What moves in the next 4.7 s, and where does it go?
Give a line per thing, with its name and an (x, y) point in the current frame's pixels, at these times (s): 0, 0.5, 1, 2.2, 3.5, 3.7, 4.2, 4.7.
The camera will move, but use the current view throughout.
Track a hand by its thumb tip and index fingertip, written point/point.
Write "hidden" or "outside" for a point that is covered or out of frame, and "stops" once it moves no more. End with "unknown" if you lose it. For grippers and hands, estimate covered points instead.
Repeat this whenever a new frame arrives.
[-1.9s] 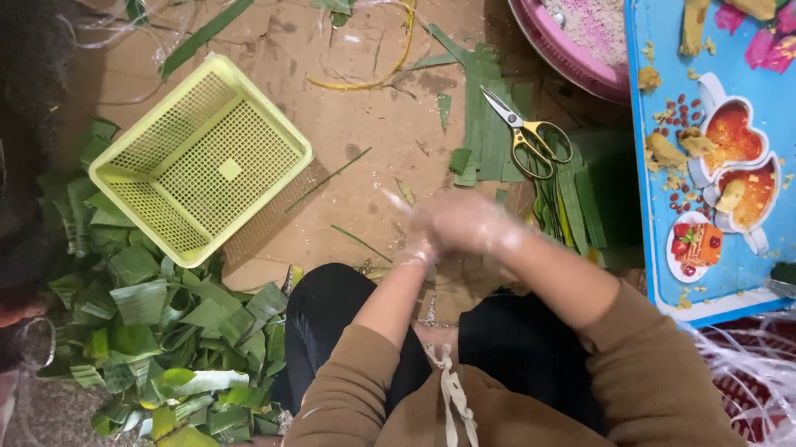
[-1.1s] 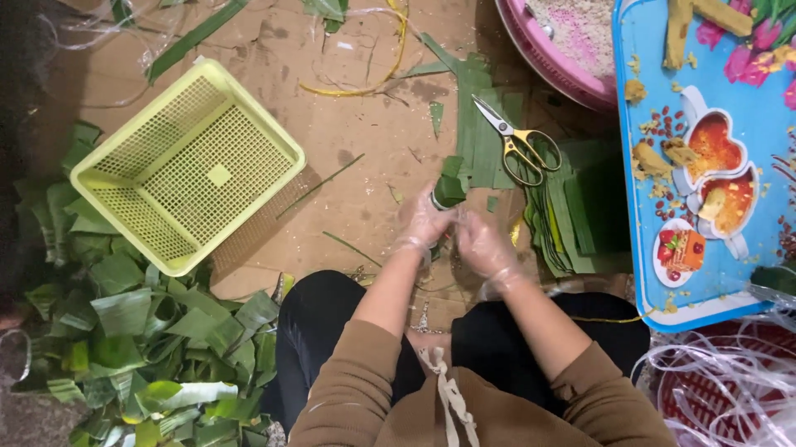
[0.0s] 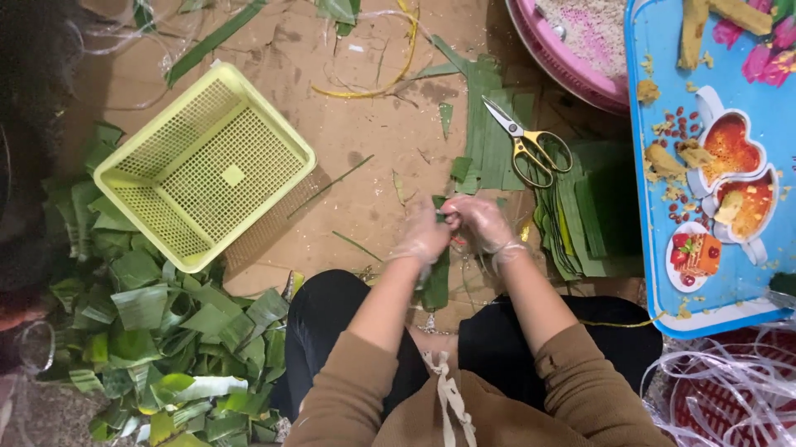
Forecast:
white plastic string: hidden hidden (426, 212) (442, 206) (438, 206) (443, 204) (441, 200) (448, 203)
left hand: (449, 224)/(429, 200) (433, 201)/(434, 203) (399, 212)/(401, 216) (440, 212)/(441, 213) (439, 211)/(436, 212) stops
right hand: (458, 208)/(447, 209) (430, 209)/(433, 208) (433, 212)/(437, 215) (443, 190)/(444, 185) (438, 215)/(440, 215) (458, 208)/(454, 212) (460, 186)/(465, 191) (462, 198)/(480, 195)

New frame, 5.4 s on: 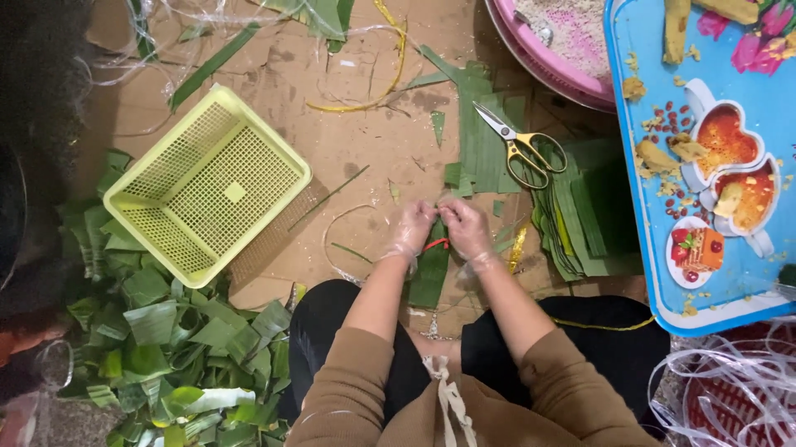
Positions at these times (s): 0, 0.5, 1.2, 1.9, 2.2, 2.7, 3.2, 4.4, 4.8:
banana-leaf wrapped roll: (432, 257) (436, 258) (447, 260) (446, 261) (448, 262) (441, 258) stops
gold-handled scissors: (515, 139) (515, 139) (515, 139) (515, 139) (515, 139) (515, 139) (515, 139) (512, 231) (474, 253)
white plastic string: (438, 209) (448, 219) (448, 231) (448, 232) (447, 233) (456, 232) (432, 275) (386, 282) (396, 289)
yellow ribbon: (570, 323) (570, 323) (570, 323) (570, 323) (570, 323) (570, 323) (570, 323) (538, 311) (559, 308)
left hand: (433, 209)/(429, 217) (438, 204)/(437, 216) (442, 224)/(445, 219) (441, 221)/(444, 218) (437, 222)/(443, 217) (435, 225)/(425, 216) (448, 213)/(438, 228) (438, 233)/(439, 237) (434, 245)/(439, 246)
right hand: (437, 208)/(434, 206) (432, 219)/(435, 222) (442, 218)/(449, 214) (445, 216)/(449, 215) (442, 219)/(448, 218) (457, 222)/(461, 216) (444, 243)/(445, 258) (510, 241)/(512, 255) (476, 260)/(479, 268)

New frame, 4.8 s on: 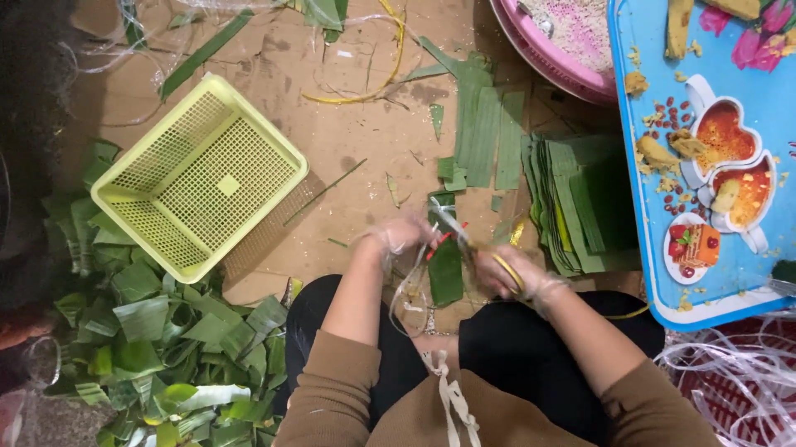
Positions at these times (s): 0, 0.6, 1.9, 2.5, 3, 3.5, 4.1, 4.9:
banana-leaf wrapped roll: (444, 252) (441, 246) (440, 204) (422, 217) (426, 229) (431, 242) (447, 228) (454, 221)
gold-handled scissors: (473, 248) (497, 216) (494, 213) (515, 234) (497, 240) (486, 247) (477, 215) (480, 206)
white plastic string: (400, 286) (445, 306) stops
yellow ribbon: (560, 304) (600, 326) stops
left hand: (433, 241)/(438, 242) (419, 225)/(427, 191) (456, 230)/(446, 185) (444, 216)/(442, 205) (447, 229)/(446, 215) (450, 244)/(452, 233) (464, 248)/(468, 217) (436, 236)/(446, 195)
right hand: (474, 256)/(477, 264) (430, 282)/(463, 235) (492, 243)/(506, 238) (515, 279)/(518, 226) (497, 289)/(502, 248) (483, 297)/(492, 250) (472, 250)/(482, 229) (458, 242)/(458, 209)

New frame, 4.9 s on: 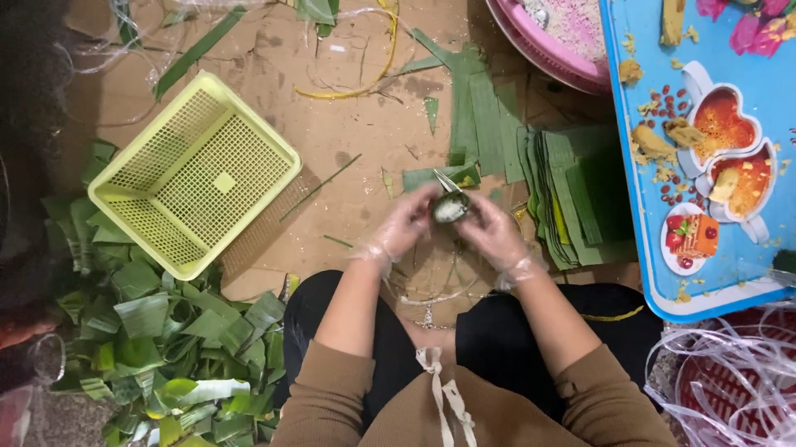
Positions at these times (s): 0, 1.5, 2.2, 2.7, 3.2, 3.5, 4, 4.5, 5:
left hand: (432, 227)/(441, 185) (451, 200)/(453, 187) (454, 209)/(453, 188) (452, 208)/(447, 186) (455, 210)/(451, 189) (451, 213)/(450, 192) (460, 210)/(454, 189) (453, 214)/(457, 196) (448, 215)/(452, 198)
right hand: (454, 232)/(453, 199) (450, 203)/(449, 195) (456, 203)/(451, 196) (476, 203)/(457, 187) (461, 216)/(467, 197) (453, 216)/(459, 189) (450, 221)/(457, 197) (453, 222)/(450, 204) (446, 210)/(452, 203)

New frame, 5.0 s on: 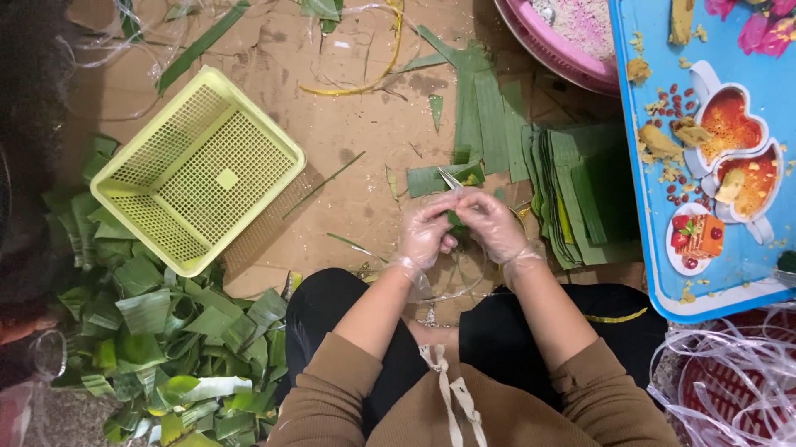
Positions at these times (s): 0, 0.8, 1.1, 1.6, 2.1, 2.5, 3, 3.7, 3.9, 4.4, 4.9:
banana leaf strip: (514, 132) (514, 132) (514, 132) (514, 132) (514, 132) (513, 112) (506, 119) (530, 103) stops
right hand: (449, 212)/(455, 206) (483, 213)/(484, 213) (456, 220)/(465, 224) (449, 213)/(448, 221) (461, 225)/(465, 235) (520, 138)/(518, 131) (511, 145)/(522, 125) (501, 153)/(502, 148) (474, 219)/(470, 208) (460, 215)/(474, 210) (490, 141)/(499, 147)

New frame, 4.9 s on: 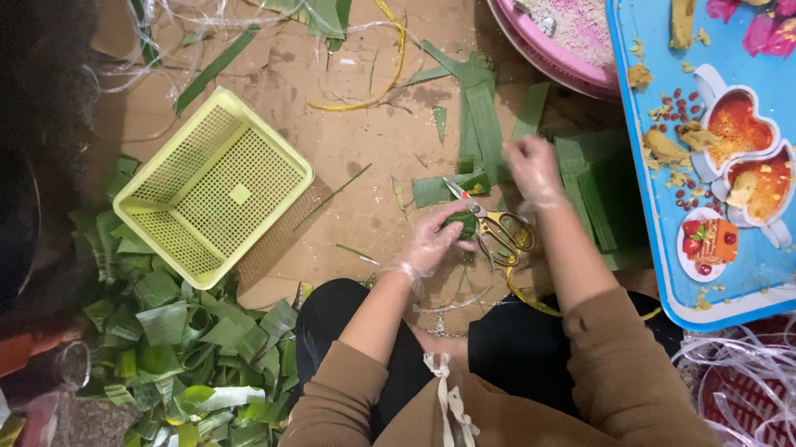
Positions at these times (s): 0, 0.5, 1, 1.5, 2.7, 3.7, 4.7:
banana leaf strip: (488, 134) (492, 122) (454, 246) (453, 242) (453, 236) (463, 222) (463, 223)
banana leaf strip: (530, 114) (530, 114) (530, 114) (530, 114) (530, 114) (530, 114) (519, 128)
left hand: (460, 223)/(465, 203) (460, 224)/(466, 203) (459, 221)/(464, 204) (461, 222)/(469, 211) (465, 221)/(472, 210) (471, 228)/(429, 188) (487, 240)/(473, 213)
right hand: (494, 149)/(504, 155) (495, 146)/(506, 164) (480, 235)/(461, 225) (475, 237)/(456, 217) (457, 233)/(460, 219) (446, 236)/(455, 204) (505, 152)/(528, 133)

